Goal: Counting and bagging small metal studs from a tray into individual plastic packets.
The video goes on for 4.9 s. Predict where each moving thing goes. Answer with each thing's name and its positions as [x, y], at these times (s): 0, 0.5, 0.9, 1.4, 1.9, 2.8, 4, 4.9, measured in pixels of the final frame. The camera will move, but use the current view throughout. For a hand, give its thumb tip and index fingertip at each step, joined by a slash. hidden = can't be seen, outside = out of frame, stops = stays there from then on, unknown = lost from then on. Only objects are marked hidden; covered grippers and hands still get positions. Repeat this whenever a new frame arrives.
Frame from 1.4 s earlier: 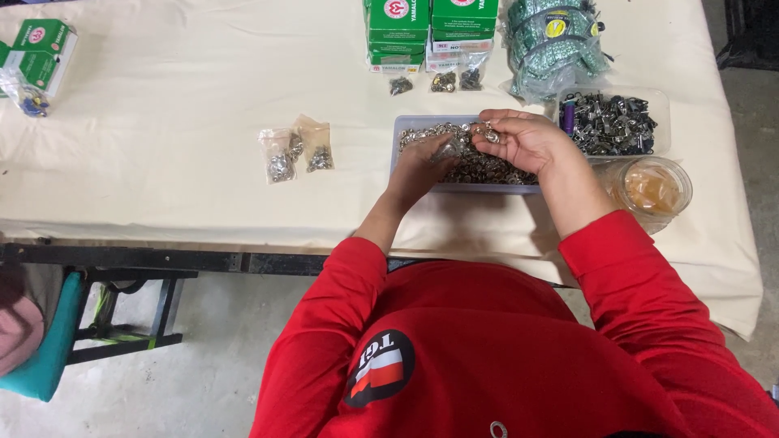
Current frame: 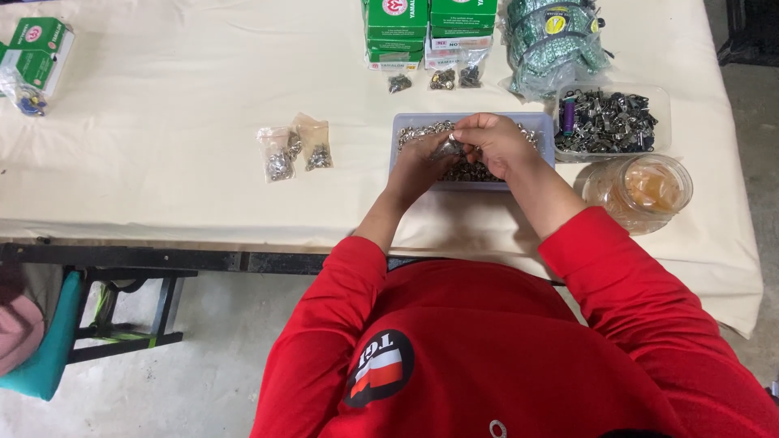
handful of small metal studs: [470, 147] [475, 139] [474, 139] [484, 141] [480, 126] [465, 137] [465, 135] [487, 130]
right hand: [454, 135]/[458, 127] [465, 126]/[469, 122] [466, 125]/[462, 121] [475, 132]/[466, 119] [480, 132]/[473, 114] [466, 143]/[457, 127] [470, 141]/[455, 134] [486, 132]/[476, 113]

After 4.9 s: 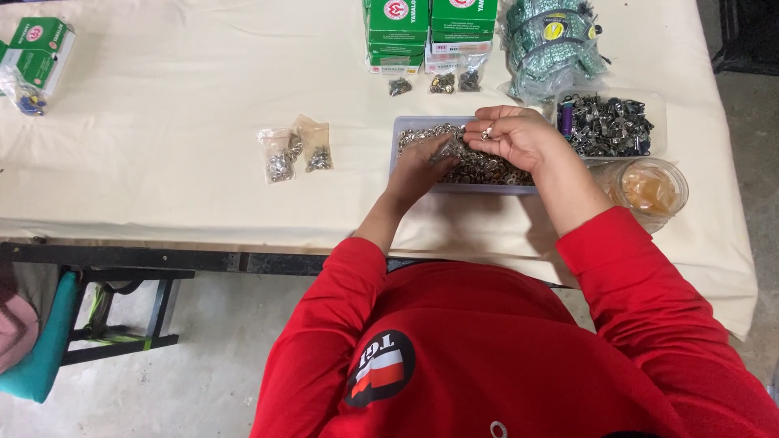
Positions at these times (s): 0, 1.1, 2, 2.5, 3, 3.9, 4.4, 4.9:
small clear plastic packet: [444, 150] [445, 150] [444, 150] [444, 151] [444, 141] [468, 149] [447, 177] [300, 156]
handful of small metal studs: [487, 133] [481, 132] [458, 136] hidden hidden hidden hidden hidden
left hand: [454, 161]/[451, 134] [457, 160]/[456, 134] [457, 159]/[455, 132] [460, 161]/[455, 135] [452, 146]/[450, 121] [469, 174]/[475, 150] [459, 185]/[461, 180] [301, 166]/[308, 163]
right hand: [486, 135]/[476, 116] [482, 135]/[470, 120] [468, 135]/[458, 122] [464, 143]/[448, 129] [464, 143]/[447, 132] [476, 120]/[469, 104] [461, 175]/[469, 167] [574, 208]/[556, 188]

